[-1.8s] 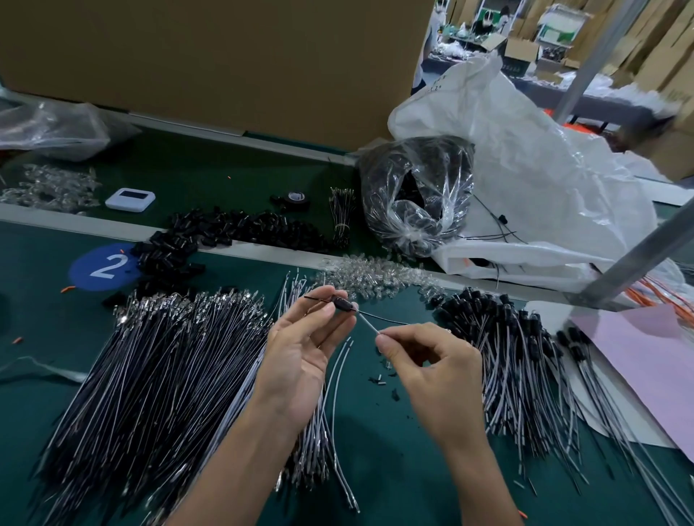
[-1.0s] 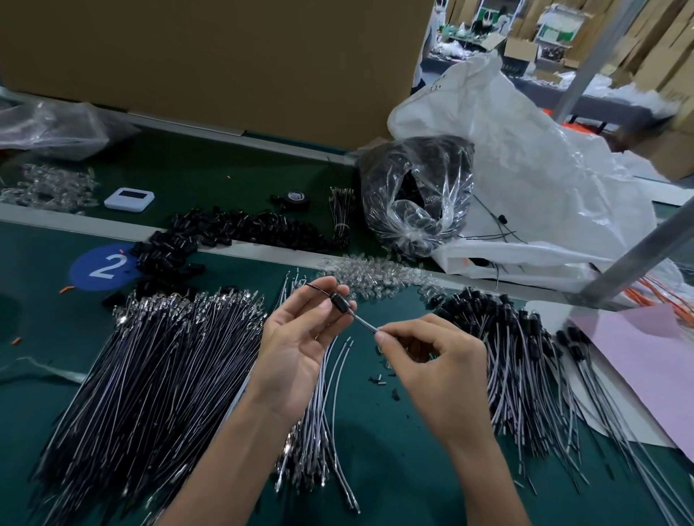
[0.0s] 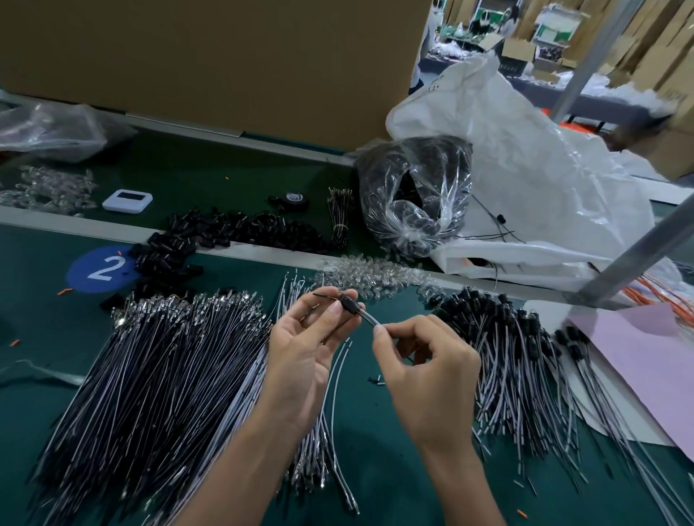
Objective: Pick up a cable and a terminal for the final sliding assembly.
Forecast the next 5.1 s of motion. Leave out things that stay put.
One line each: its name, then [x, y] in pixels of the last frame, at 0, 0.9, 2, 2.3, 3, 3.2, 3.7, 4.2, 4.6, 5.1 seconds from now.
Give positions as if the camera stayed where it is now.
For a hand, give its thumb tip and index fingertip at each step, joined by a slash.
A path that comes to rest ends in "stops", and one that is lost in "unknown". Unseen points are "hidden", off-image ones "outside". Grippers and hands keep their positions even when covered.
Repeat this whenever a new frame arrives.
black plastic socket housing: [349, 305] [368, 320] [407, 309] [370, 310] [368, 311] [369, 311] [363, 319] [359, 322] stops
gray wire with metal terminal: [371, 321] [351, 308] [359, 326] [379, 369] [376, 370] [375, 370] [373, 371] [366, 371] [367, 369] [367, 377]
black wire with metal terminal: [369, 316] [345, 308] [362, 324] [386, 391] [361, 295] [364, 298] [383, 385] [380, 388] [387, 386] hidden
left hand: [339, 307]/[338, 294] [357, 318]/[349, 291] [293, 325]/[283, 285] [381, 321]/[379, 301] [362, 310]/[375, 293] [371, 317]/[378, 300] [356, 298]/[362, 291] [353, 306]/[351, 291] [356, 308]/[355, 275] [360, 313]/[353, 294]
right hand: [380, 328]/[382, 338] [361, 334]/[382, 315] [392, 326]/[409, 315] [366, 327]/[369, 319] [364, 325]/[358, 338] [370, 328]/[357, 335] [366, 335]/[354, 335] [363, 338]/[351, 338] [364, 340]/[354, 339] [359, 343]/[351, 337]

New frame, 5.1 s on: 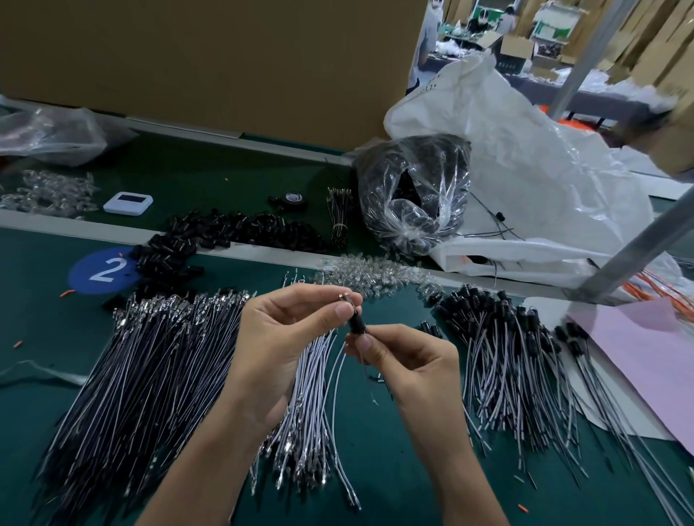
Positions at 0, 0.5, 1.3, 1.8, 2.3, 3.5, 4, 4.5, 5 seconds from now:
black plastic socket housing: [357, 323] [356, 323] [366, 317] [358, 319] [355, 318] [347, 308] [297, 288] [304, 303] [305, 299]
left hand: [357, 311]/[351, 292] [357, 307]/[353, 294] [386, 344]/[376, 300] [379, 334]/[373, 303] [367, 336]/[370, 300] [360, 331]/[370, 311] [301, 307]/[309, 294] [298, 322]/[309, 303] [304, 306]/[316, 287]
right hand: [358, 341]/[350, 334] [354, 339]/[350, 332] [366, 333]/[357, 335] [354, 332]/[351, 345] [353, 328]/[356, 351] [348, 361]/[345, 369] [339, 312]/[322, 311] [383, 291]/[380, 288] [349, 284]/[338, 274]

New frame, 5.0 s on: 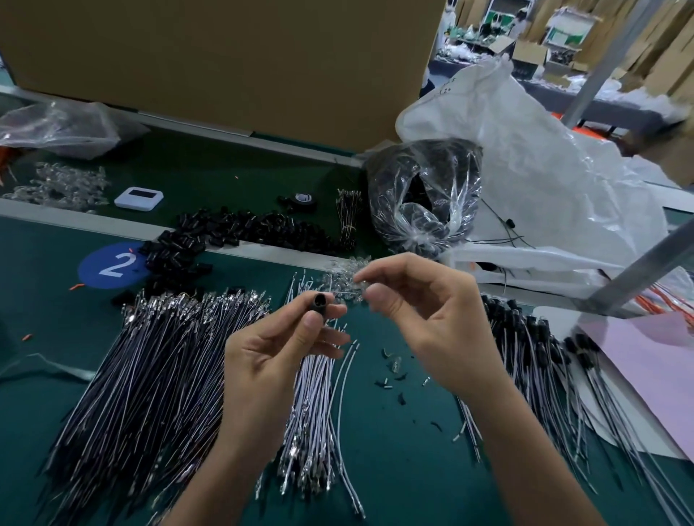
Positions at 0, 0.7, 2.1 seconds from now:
black plastic socket housing: [319, 304] [331, 321] [374, 332]
small clear bulb: [363, 285] [339, 317] [385, 330]
left hand: [318, 311]/[329, 291] [330, 329]/[331, 303] [370, 337]/[388, 308]
right hand: [364, 290]/[354, 279] [347, 312]/[342, 317] [377, 339]/[393, 338]

